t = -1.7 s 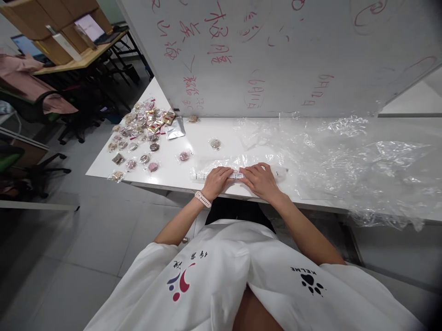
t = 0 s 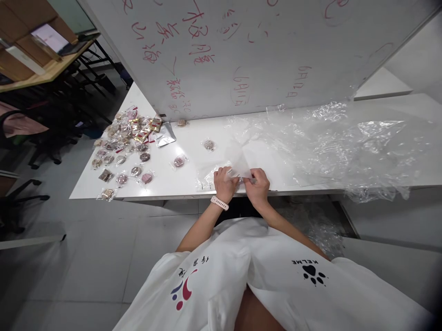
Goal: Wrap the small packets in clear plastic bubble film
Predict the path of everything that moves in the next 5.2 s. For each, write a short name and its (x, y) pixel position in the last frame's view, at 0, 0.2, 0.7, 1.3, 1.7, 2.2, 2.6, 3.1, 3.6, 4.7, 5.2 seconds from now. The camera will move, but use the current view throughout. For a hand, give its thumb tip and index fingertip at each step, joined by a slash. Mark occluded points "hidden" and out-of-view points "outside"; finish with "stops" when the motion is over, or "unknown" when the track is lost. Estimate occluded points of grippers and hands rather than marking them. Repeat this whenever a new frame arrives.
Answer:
clear bubble film sheet: (224, 168) (221, 173) (219, 176) (220, 173) (221, 175) (239, 172) (239, 178) (239, 181) (236, 173) outside (374, 81)
red and white packet: (235, 180) (234, 182) (233, 184) (232, 182) (233, 185) (247, 184) (242, 187) (239, 190) (237, 174) outside (374, 81)
left hand: (237, 173)/(235, 174) (236, 173)/(234, 174) (205, 196)/(199, 190) (222, 183)/(213, 178) (217, 187)/(213, 187) (244, 191)/(248, 177) (233, 194)/(244, 182) (231, 194)/(239, 182) (234, 168)/(227, 168) (233, 170)/(230, 163) (230, 172)/(233, 167)
right hand: (247, 176)/(244, 175) (242, 182)/(233, 173) (229, 190)/(225, 176) (231, 185)/(225, 176) (230, 186)/(228, 181) (254, 184)/(249, 186) (243, 192)/(239, 175) (247, 193)/(242, 188) (240, 167)/(241, 167) outside/(434, 53) (388, 60)/(373, 72)

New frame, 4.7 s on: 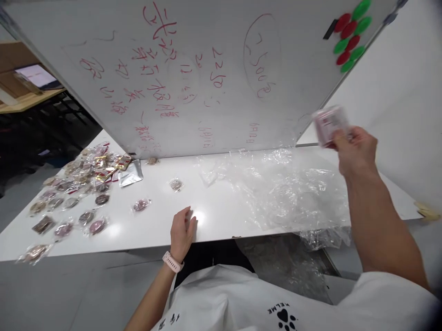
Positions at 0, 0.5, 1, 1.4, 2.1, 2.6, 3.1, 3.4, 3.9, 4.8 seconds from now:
clear bubble film sheet: (331, 125) (308, 137) (303, 144) stops
red and white packet: (331, 125) (308, 137) (303, 144) stops
clear bubble film sheet: (252, 182) (252, 182) (252, 182) (250, 182) (230, 214) (208, 220) (208, 220) (208, 220) (203, 200) (188, 201)
round pink wrapped packet: (140, 205) (140, 205) (140, 205) (140, 205) (140, 205) (142, 208) (149, 200) (153, 195) (159, 188) (138, 179)
round brownish wrapped packet: (175, 184) (175, 184) (175, 184) (175, 184) (175, 184) (175, 184) (180, 179) hidden hidden (141, 177)
left hand: (195, 216)/(193, 208) (195, 216)/(198, 211) (195, 217)/(198, 213) (210, 185)/(205, 173) (167, 229)/(167, 234) (146, 212)/(144, 201) (181, 184)/(183, 175) (175, 183)/(179, 180) (145, 177)/(152, 174) (150, 183)/(144, 178)
right hand: (335, 128)/(331, 129) (313, 123)/(307, 130) (315, 116)/(315, 118) (250, 217)/(248, 195) (281, 218)/(274, 201) (212, 227)/(206, 215) (209, 220)/(204, 210) (207, 216)/(202, 205) (202, 164)/(203, 156) (206, 185)/(203, 177)

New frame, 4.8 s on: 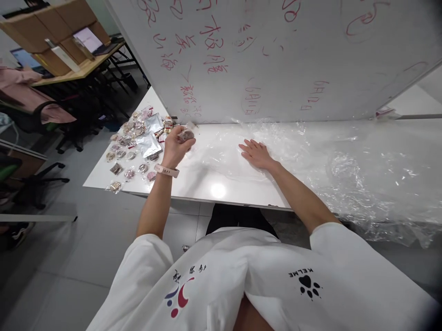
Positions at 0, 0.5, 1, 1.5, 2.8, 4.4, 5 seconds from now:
clear bubble film sheet: (233, 158) (233, 158) (246, 165) (250, 178) (247, 175) (248, 173) (255, 180)
round pink wrapped packet: (185, 137) (211, 155) (234, 170) (239, 187) (231, 186) (231, 177) hidden
round brownish wrapped packet: (188, 134) (246, 161) (248, 167) (253, 186) (246, 185) (241, 177) hidden
left hand: (194, 142)/(189, 137) (243, 163)/(245, 154) (228, 195)/(226, 193) (219, 188)/(219, 190) (232, 181)/(225, 173) (224, 168)/(224, 161) (240, 177)/(244, 171)
right hand: (243, 153)/(240, 146) (268, 190)/(266, 182) (273, 191)/(270, 193) (283, 207)/(278, 205) (260, 180)/(259, 179) (238, 187)/(231, 178) (258, 185)/(256, 172)

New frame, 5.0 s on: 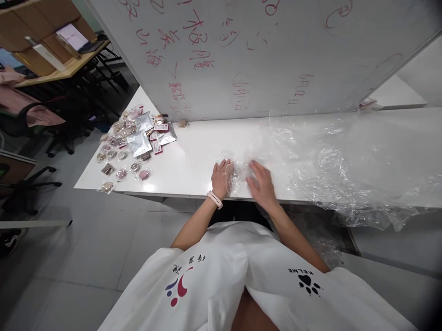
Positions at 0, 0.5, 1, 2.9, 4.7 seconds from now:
clear bubble film sheet: (243, 173) (231, 170) (228, 168) (368, 101) hidden
clear bubble film sheet: (304, 150) (304, 150) (304, 150) (304, 150) (246, 155)
flat purple sachet: hidden hidden hidden (152, 143) (130, 151)
left hand: (232, 172)/(235, 166) (226, 183)/(232, 168) (228, 167)/(223, 175) (226, 177)/(228, 163) (139, 154)/(124, 151)
right hand: (248, 178)/(246, 166) (230, 184)/(228, 174) (233, 169)/(230, 168) (364, 93)/(375, 89) (227, 178)/(227, 167)

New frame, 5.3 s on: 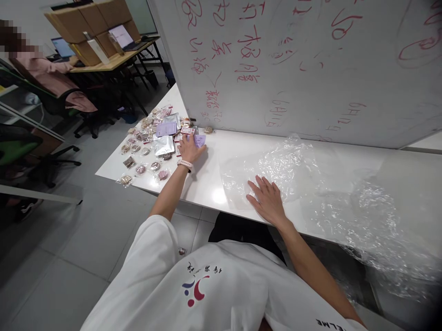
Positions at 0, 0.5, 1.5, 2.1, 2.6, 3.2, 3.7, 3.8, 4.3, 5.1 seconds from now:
clear bubble film sheet: (271, 172) (271, 172) (271, 172) (271, 172) (265, 181) (263, 197) (268, 186) (268, 186) (268, 186) (257, 189)
flat purple sachet: (199, 140) (218, 146) stops
red and white packet: (186, 131) (194, 135) (220, 152) (258, 190) (258, 190) (264, 198) (265, 198) (265, 198) (266, 196) (262, 202)
left hand: (204, 146)/(193, 133) (192, 137)/(190, 129) (223, 158)/(216, 141) (230, 207)/(246, 191) (239, 215)/(246, 214) (233, 223)/(244, 222) (255, 168)/(253, 172) (257, 168)/(258, 166) (265, 203)/(270, 193) (253, 198)/(243, 194)

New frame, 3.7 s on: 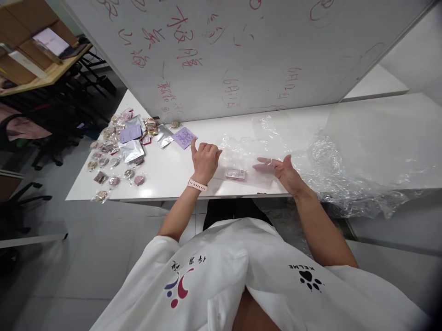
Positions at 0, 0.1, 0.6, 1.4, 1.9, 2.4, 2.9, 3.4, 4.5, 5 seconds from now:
clear bubble film sheet: (242, 164) (242, 163) (243, 163) (234, 170) (227, 171) (226, 170) (231, 170) (237, 169) (226, 169) (227, 176)
red and white packet: (235, 174) (235, 174) (237, 171) (235, 177) (228, 179) (227, 178) (225, 179) hidden hidden hidden
left hand: (220, 149)/(220, 153) (223, 148)/(224, 146) (240, 179)/(242, 168) (227, 177)/(219, 177) (212, 183)/(208, 185) (195, 184)/(184, 179) (217, 177)/(216, 169) (235, 183)/(229, 169) (233, 190)/(223, 170) (231, 197)/(229, 179)
right hand: (279, 156)/(256, 163) (267, 160)/(258, 164) (257, 162)/(257, 153) (242, 170)/(247, 172) (239, 170)/(240, 173) (228, 185)/(222, 173) (231, 184)/(223, 172) (256, 189)/(254, 184) (231, 192)/(226, 178) (232, 195)/(223, 178)

